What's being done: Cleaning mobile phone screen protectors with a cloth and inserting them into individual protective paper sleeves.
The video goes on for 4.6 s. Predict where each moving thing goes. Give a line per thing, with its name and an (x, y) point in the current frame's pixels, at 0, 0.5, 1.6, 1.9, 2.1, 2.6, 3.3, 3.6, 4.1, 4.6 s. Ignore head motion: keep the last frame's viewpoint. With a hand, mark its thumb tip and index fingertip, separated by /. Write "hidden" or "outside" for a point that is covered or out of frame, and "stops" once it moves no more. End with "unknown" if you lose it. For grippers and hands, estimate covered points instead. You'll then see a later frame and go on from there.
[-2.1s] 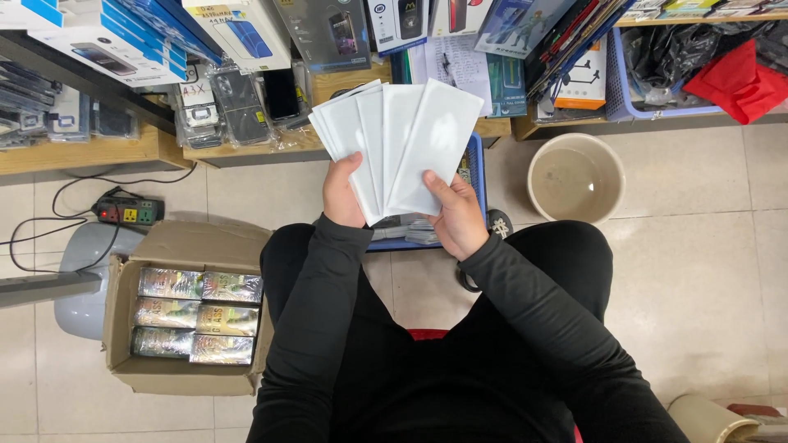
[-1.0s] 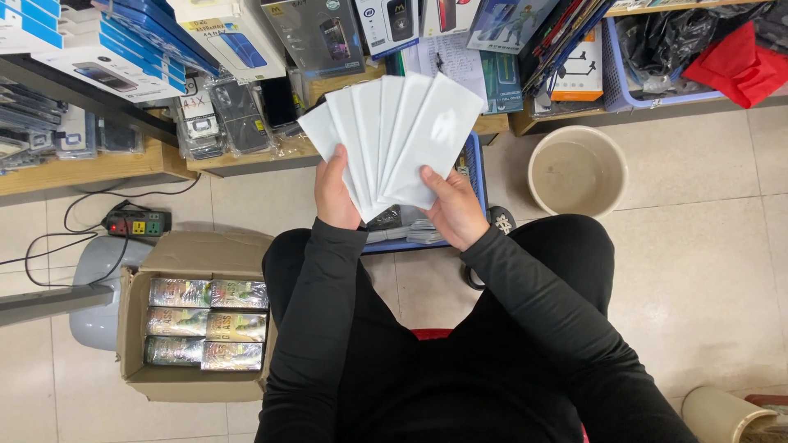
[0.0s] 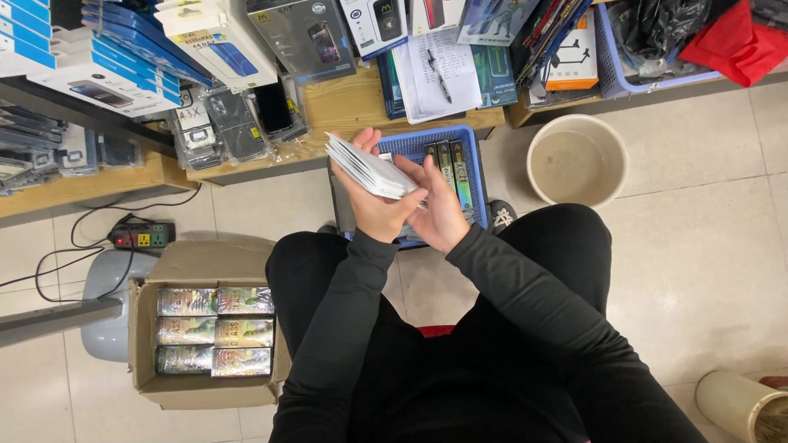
stack of white-sleeved screen protectors: (373, 170) (388, 164) (446, 169) (452, 172) stops
white paper sleeve: hidden hidden hidden (437, 183) (427, 182) (425, 188) (384, 191) (393, 199) (229, 377) hidden
red plastic stool: (435, 331) (435, 331) (435, 331) (435, 331) (435, 331) (435, 331) (435, 331) (435, 331) (435, 331) (438, 351)
left hand: (433, 186)/(330, 135) (415, 163)/(338, 134) (439, 184)/(425, 175) (429, 183)/(422, 182) (417, 179)/(413, 181) (413, 183)/(413, 186) (347, 164)/(404, 148) (339, 171)/(429, 167) (237, 368)/(187, 373) (305, 387)/(269, 383)
right hand: (430, 157)/(397, 159) (421, 163)/(396, 162) (495, 124)/(489, 125) (500, 127)/(493, 127) (503, 128)/(493, 131) (494, 130)/(484, 133) (408, 227)/(415, 246) (400, 238)/(398, 243) (607, 375)/(612, 354) (599, 403)/(588, 412)

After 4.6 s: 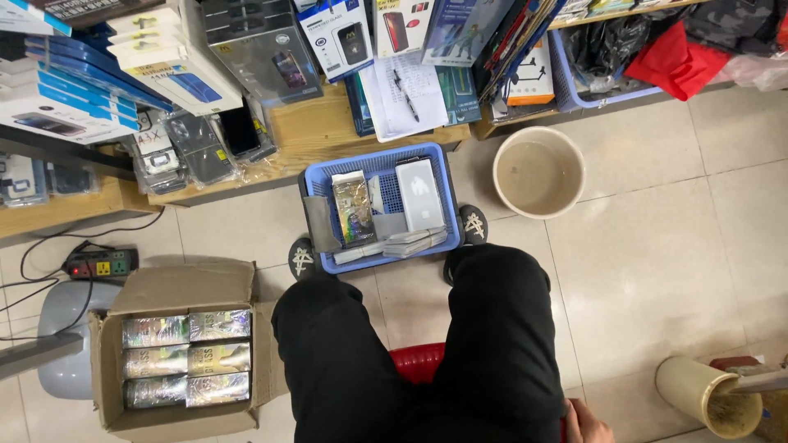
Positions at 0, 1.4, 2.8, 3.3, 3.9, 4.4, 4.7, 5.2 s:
white paper sleeve: hidden (349, 190) (409, 240) (376, 213) (312, 197) (338, 203) (358, 208) (313, 189)
black screen protector with gorilla logo: hidden (344, 169) (415, 204) (403, 213) (332, 185) (361, 198) (388, 209) (331, 183)
left hand: (287, 412)/(249, 411) (294, 157)/(367, 151) (381, 183)/(445, 194) (371, 166)/(429, 171) (273, 151)/(347, 143) (312, 157)/(382, 150) (353, 170)/(412, 169) (273, 151)/(351, 136)
right hand: (569, 401)/(560, 410) (351, 206)/(343, 214) (449, 138)/(402, 135) (437, 208)/(426, 139) (360, 283)/(328, 243) (383, 239)/(351, 199) (421, 180)/(395, 129) (352, 282)/(319, 251)

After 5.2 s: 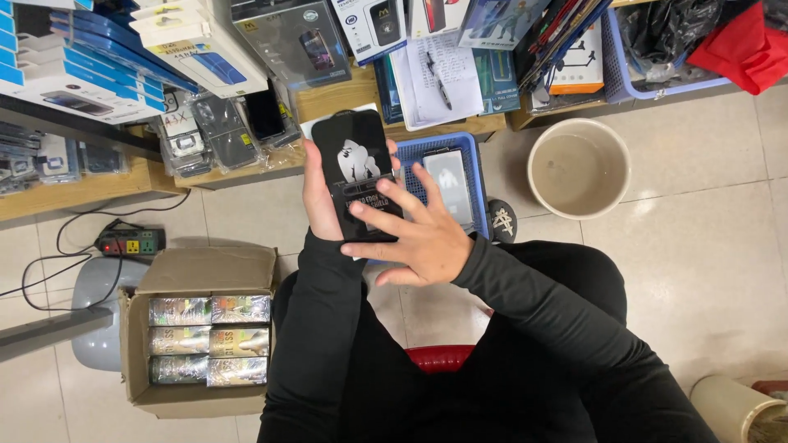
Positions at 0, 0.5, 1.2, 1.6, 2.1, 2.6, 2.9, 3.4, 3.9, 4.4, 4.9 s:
white paper sleeve: (337, 185) (390, 171) (356, 190) (397, 169) (387, 164) (352, 177) (344, 171) (324, 154) (311, 164) (321, 165) (323, 166)
black screen protector with gorilla logo: (357, 178) (418, 216) (385, 188) (425, 214) (413, 211) (389, 196) (384, 188) (358, 179) (315, 161) (327, 166) (332, 166)
left hand: (297, 142)/(381, 129) (394, 168)/(436, 170) (343, 147)/(387, 133) (399, 170)/(431, 160) (378, 168)/(403, 150) (353, 167)/(406, 149) (342, 154)/(399, 142) (308, 146)/(375, 130) (255, 146)/(289, 108) (260, 147)/(290, 103) (258, 144)/(310, 105)
right hand: (375, 287)/(341, 252) (453, 198)/(419, 142) (393, 251)/(356, 207) (437, 215)/(406, 155) (408, 223)/(387, 158) (433, 183)/(414, 123) (422, 177)/(405, 116) (410, 198)/(382, 154) (397, 266)/(364, 212) (400, 252)/(372, 206) (393, 268)/(366, 213)

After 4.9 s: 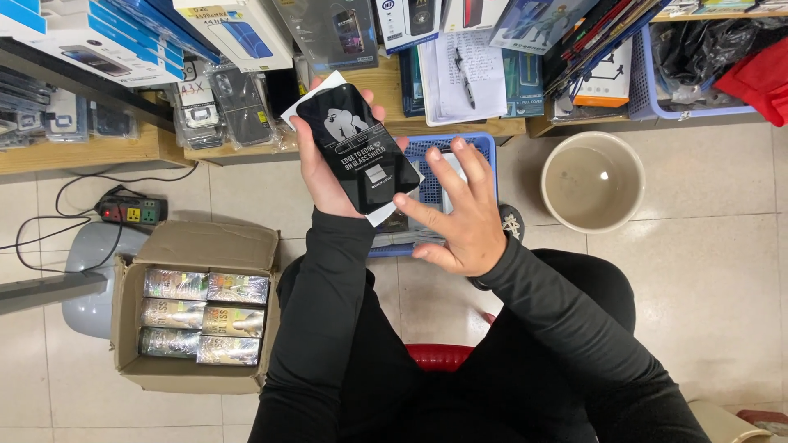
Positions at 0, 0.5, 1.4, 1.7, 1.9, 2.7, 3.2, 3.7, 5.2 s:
white paper sleeve: (350, 149) (352, 150) (440, 157) (430, 156) (400, 157) (428, 159) (423, 155) (408, 155) (423, 158)
black screen protector with gorilla logo: (358, 149) (383, 158) (456, 180) (468, 184) (505, 174) (505, 171) (505, 157) (504, 155) (494, 162)
left hand: (286, 118)/(344, 83) (322, 115)/(377, 85) (479, 205)/(448, 105) (459, 181)/(429, 106) (418, 160)/(410, 118) (457, 175)/(441, 114) (453, 164)/(431, 110) (435, 150)/(406, 107) (440, 162)/(444, 112)
right hand: (414, 260)/(393, 201) (414, 287)/(383, 237) (469, 173)/(483, 98) (500, 144)/(485, 91) (565, 113)/(492, 86) (573, 126)/(507, 83) (579, 106)/(516, 71) (571, 117)/(516, 74) (562, 115)/(501, 72)

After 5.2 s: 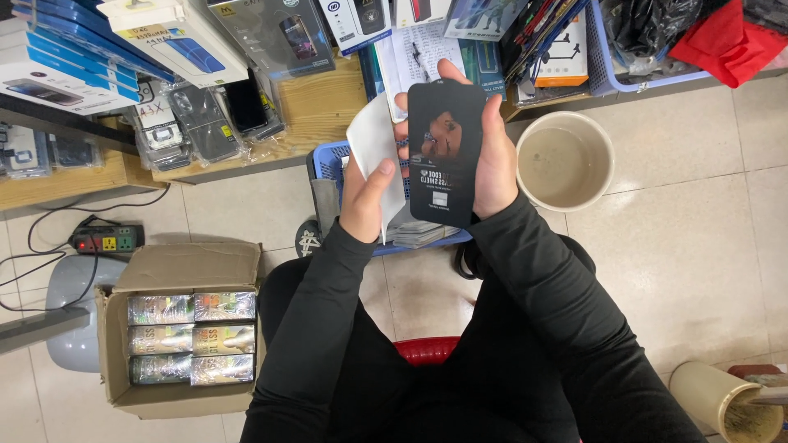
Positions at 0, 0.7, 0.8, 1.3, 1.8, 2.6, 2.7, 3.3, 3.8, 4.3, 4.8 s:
white paper sleeve: (376, 158) (372, 190) (371, 190) (370, 191) (363, 186) (365, 187) (373, 188) (407, 164) (398, 149) (409, 165) (383, 170)
black screen protector with gorilla logo: (445, 154) (380, 159) (378, 159) (380, 166) (372, 160) (374, 163) (384, 167) (448, 139) (479, 106) (415, 141) hidden
left hand: (390, 160)/(392, 109) (328, 144)/(415, 132) (330, 146)/(413, 134) (337, 158)/(401, 136) (327, 149)/(405, 133) (324, 146)/(413, 135) (338, 153)/(415, 139) (410, 170)/(430, 136) (399, 152)/(399, 139) (411, 157)/(407, 164) (371, 135)/(367, 142)
right hand: (497, 101)/(442, 64) (447, 112)/(442, 101) (446, 112)/(443, 113) (452, 109)/(469, 155) (453, 113)/(472, 146) (451, 111)/(445, 164) (457, 117)/(429, 124) (459, 119)/(475, 71) (554, 78)/(526, 60) (430, 129)/(429, 96) (393, 173)/(393, 140)

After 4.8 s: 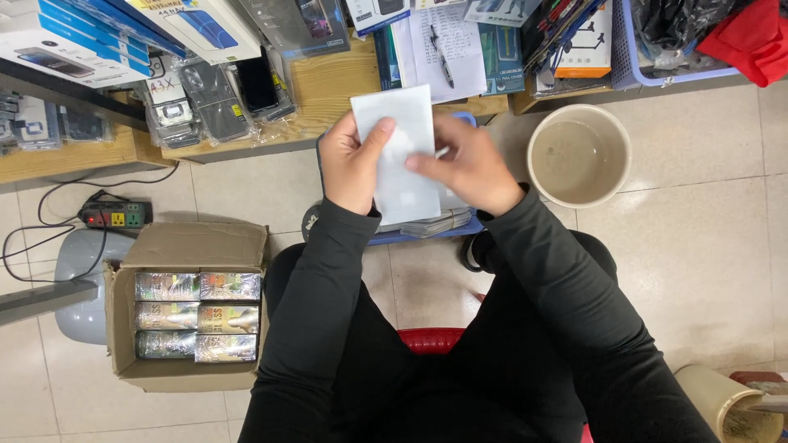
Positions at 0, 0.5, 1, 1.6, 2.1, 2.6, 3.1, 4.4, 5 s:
white paper sleeve: (398, 155) (380, 143) (441, 164) (404, 169) (345, 146) (376, 124) (370, 169) (361, 195) hidden
white paper sleeve: hidden hidden hidden hidden hidden hidden hidden (440, 158) (391, 226)
left hand: (387, 118)/(383, 126) (301, 98)/(338, 99) (424, 146)/(415, 158) (393, 119)/(396, 126) (283, 88)/(298, 111) (406, 133)/(334, 91) (388, 177)/(351, 149) (411, 249)/(395, 225) (319, 193)/(404, 132)
right hand: (408, 159)/(409, 125) (378, 194)/(376, 212) (462, 108)/(457, 135) (437, 110)/(435, 149) (380, 178)/(383, 204) (400, 168)/(405, 188) (460, 144)/(460, 138) (446, 168)/(452, 163) (426, 238)/(418, 239)

